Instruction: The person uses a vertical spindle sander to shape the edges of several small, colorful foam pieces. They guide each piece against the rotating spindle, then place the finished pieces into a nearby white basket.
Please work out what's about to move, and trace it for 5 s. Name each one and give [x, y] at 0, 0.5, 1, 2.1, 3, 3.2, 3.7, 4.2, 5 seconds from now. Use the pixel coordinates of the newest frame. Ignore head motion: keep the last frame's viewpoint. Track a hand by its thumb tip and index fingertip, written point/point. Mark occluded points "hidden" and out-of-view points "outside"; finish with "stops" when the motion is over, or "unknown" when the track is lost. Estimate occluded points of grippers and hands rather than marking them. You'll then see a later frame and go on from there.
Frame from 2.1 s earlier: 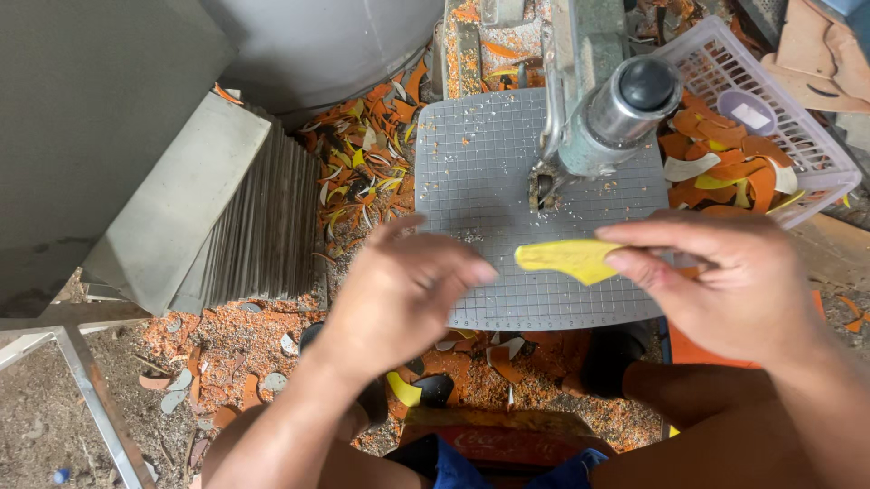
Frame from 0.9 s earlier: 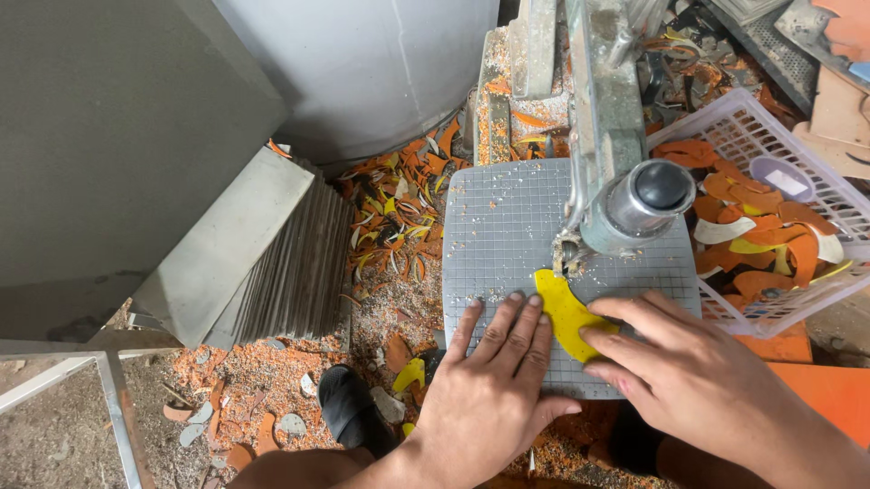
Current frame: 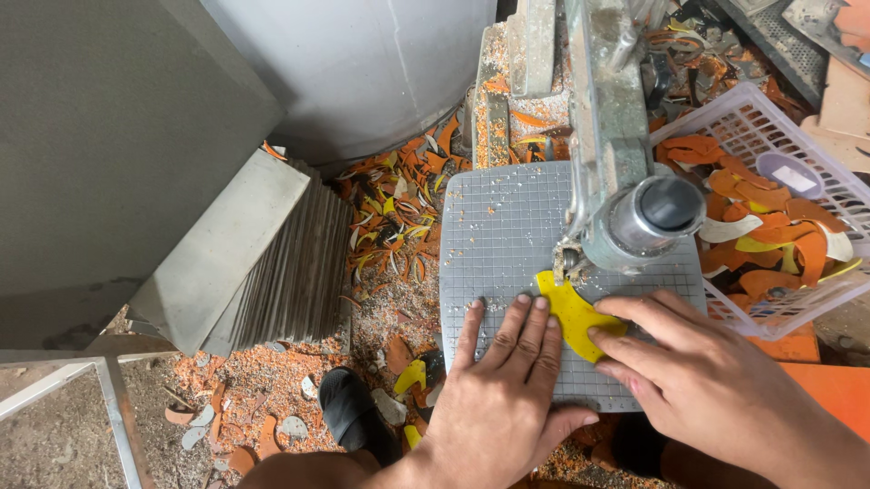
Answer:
yellow curved foam piece: [572, 316] [573, 314] [570, 310] [559, 301] [560, 292] [561, 291] [557, 285] [554, 277] [551, 270]
left hand: [589, 422]/[548, 324] [597, 415]/[545, 320] [590, 420]/[542, 311] [576, 389]/[534, 294] [572, 345]/[539, 305] [568, 342]/[539, 298] [563, 336]/[537, 291] [550, 324]/[532, 292] [544, 311]/[533, 266]
right hand: [615, 378]/[601, 343] [625, 374]/[605, 347] [614, 377]/[594, 341] [588, 361]/[584, 326] [601, 341]/[620, 280] [599, 339]/[622, 281] [593, 333]/[618, 272] [581, 327]/[616, 281] [573, 316]/[597, 280]

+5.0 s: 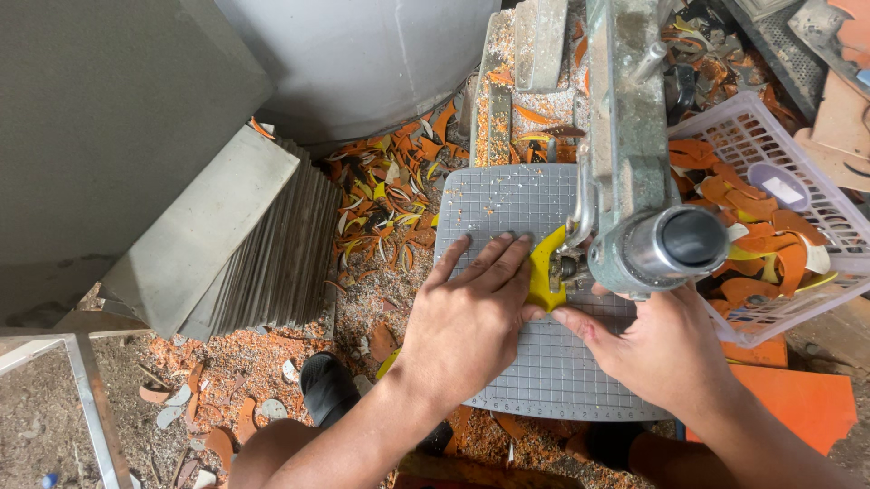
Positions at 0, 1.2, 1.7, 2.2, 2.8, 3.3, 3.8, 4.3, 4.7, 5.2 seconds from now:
yellow curved foam piece: [544, 270] [544, 258] [545, 254] [547, 252] [550, 234] [486, 247] [525, 351] [749, 284] stops
left hand: [534, 312]/[526, 265] [530, 292]/[526, 244] [530, 287]/[528, 239] [529, 286]/[530, 241] [526, 274]/[536, 247] [471, 298]/[467, 284] [450, 358]/[490, 338] [458, 376]/[458, 321] [462, 380]/[463, 315] [467, 378]/[464, 315]
right hand: [563, 317]/[589, 283] [571, 314]/[597, 275] [571, 314]/[596, 278] [571, 311]/[597, 276] [569, 305]/[588, 276] [604, 291]/[605, 270] [574, 384]/[563, 341] [700, 377]/[694, 348] [528, 416]/[515, 398] [488, 386]/[487, 371]

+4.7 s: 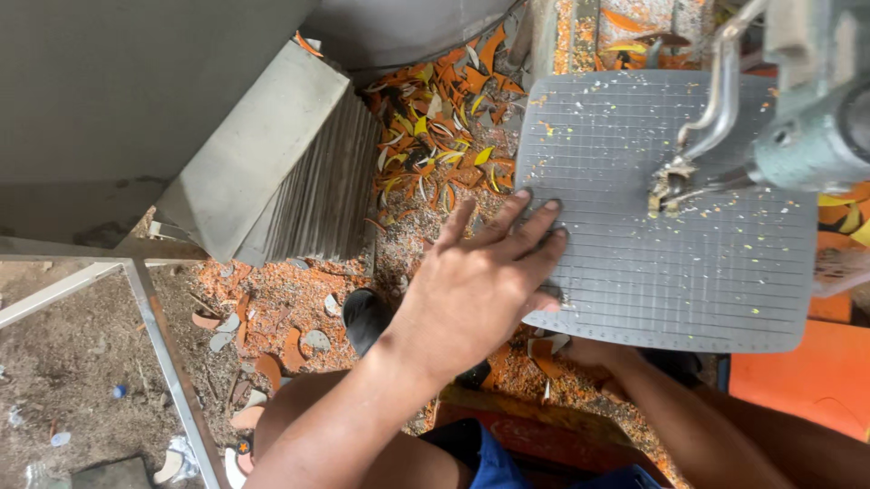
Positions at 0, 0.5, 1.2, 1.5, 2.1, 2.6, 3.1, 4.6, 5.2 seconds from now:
white curved foam piece: hidden hidden [575, 400] [639, 331] [656, 288] [654, 283] [643, 280] [669, 243] [663, 234]
left hand: [549, 310]/[556, 241] [554, 309]/[556, 241] [557, 298]/[562, 232] [558, 293]/[563, 229] [561, 278]/[570, 225] [564, 281]/[570, 230] [625, 314]/[609, 267] [627, 260]/[637, 238] [630, 245]/[626, 220]
right hand: [569, 363]/[555, 345] [527, 332]/[526, 318] [587, 384]/[575, 373] [692, 339]/[666, 309] [709, 283]/[689, 243] [739, 330]/[736, 314] [672, 351]/[674, 305] [694, 308]/[688, 281] [672, 288]/[682, 267]

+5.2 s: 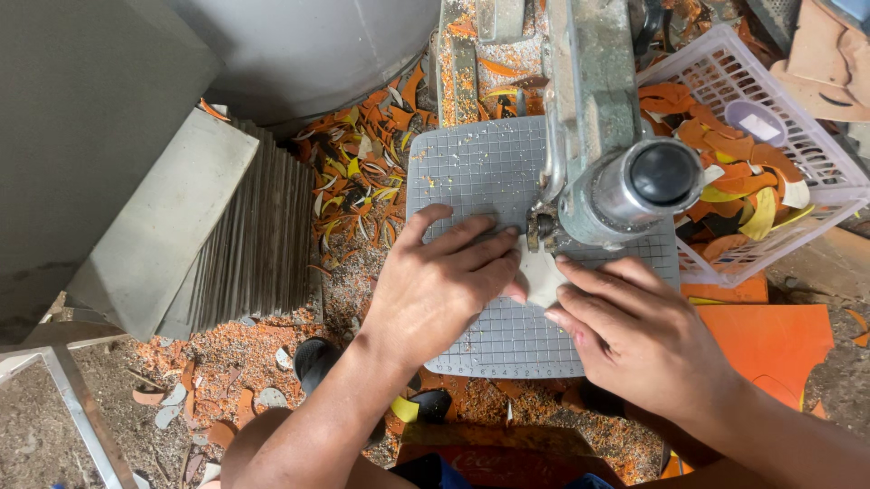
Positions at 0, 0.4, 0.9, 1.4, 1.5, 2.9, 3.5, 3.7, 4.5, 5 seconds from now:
white curved foam piece: [541, 273] [536, 266] [532, 258] [529, 254] [530, 253] [524, 229] [524, 220] [524, 217] [526, 206] [524, 193]
left hand: [513, 288]/[506, 265] [508, 281]/[506, 247] [499, 263]/[503, 234] [565, 345]/[515, 284] [574, 343]/[518, 281] [563, 323]/[510, 257] [542, 314]/[509, 242] [541, 311]/[508, 239] [526, 287]/[505, 228] [526, 264]/[509, 242]
right hand: [560, 319]/[563, 300] [550, 313]/[555, 286] [545, 305]/[548, 282] [573, 300]/[583, 225] [570, 300]/[582, 236] [550, 281]/[553, 215] [543, 272]/[554, 227] [551, 271]/[550, 236] [537, 261]/[553, 222] [580, 210]/[571, 185]

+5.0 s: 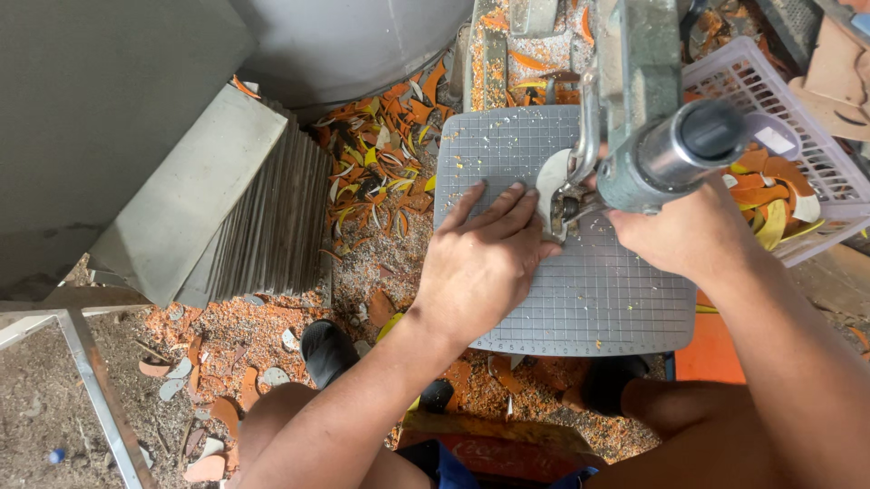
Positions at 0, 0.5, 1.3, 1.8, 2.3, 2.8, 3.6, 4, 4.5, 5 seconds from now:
white curved foam piece: [548, 185] [554, 180] [557, 172] [569, 114] [749, 31] [761, 163] hidden hidden hidden hidden
yellow notched foam piece: hidden hidden hidden hidden hidden hidden hidden [434, 345] [426, 379] [426, 379]
left hand: [551, 251]/[535, 228] [544, 249]/[538, 237] [546, 237]/[540, 218] [518, 200]/[507, 177] [484, 234]/[475, 222] [472, 292]/[462, 249] [424, 330]/[404, 278] [333, 360]/[315, 317] [325, 370]/[308, 331] [321, 375]/[302, 333]
right hand: [606, 202]/[598, 176] [609, 195]/[609, 171] [610, 195]/[603, 170] [625, 155]/[651, 82] [742, 64]/[784, 23] [706, 268]/[715, 258] [376, 351]/[387, 340] [481, 382]/[451, 378] [400, 400]/[375, 355] [503, 386]/[488, 381]

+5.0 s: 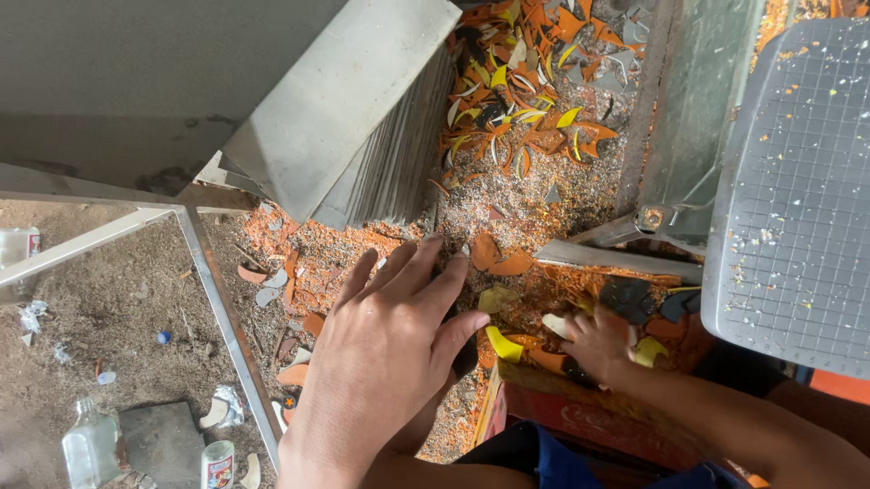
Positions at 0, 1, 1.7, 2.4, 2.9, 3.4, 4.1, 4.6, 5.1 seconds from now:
yellow crescent foam piece: [503, 346] hidden [511, 332] [604, 319] [580, 316] [584, 312] hidden hidden hidden
orange curved foam piece: [513, 264] [513, 264] [513, 264] [513, 264] [513, 264] [513, 264] [513, 264] [500, 254] [656, 326]
left hand: [481, 317]/[458, 262] [485, 331]/[463, 268] [477, 336]/[451, 266] [485, 336]/[458, 265] [491, 338]/[464, 262] [492, 334]/[466, 262] [485, 331]/[456, 255] [478, 333]/[452, 254] [509, 322]/[497, 248]
right hand: [590, 352]/[569, 343] [508, 341]/[497, 333] [526, 331]/[519, 329] [521, 340]/[509, 327] [591, 314]/[588, 303] [549, 348]/[540, 337] [542, 295]/[528, 278] [507, 267]/[493, 253] [643, 337]/[607, 315]

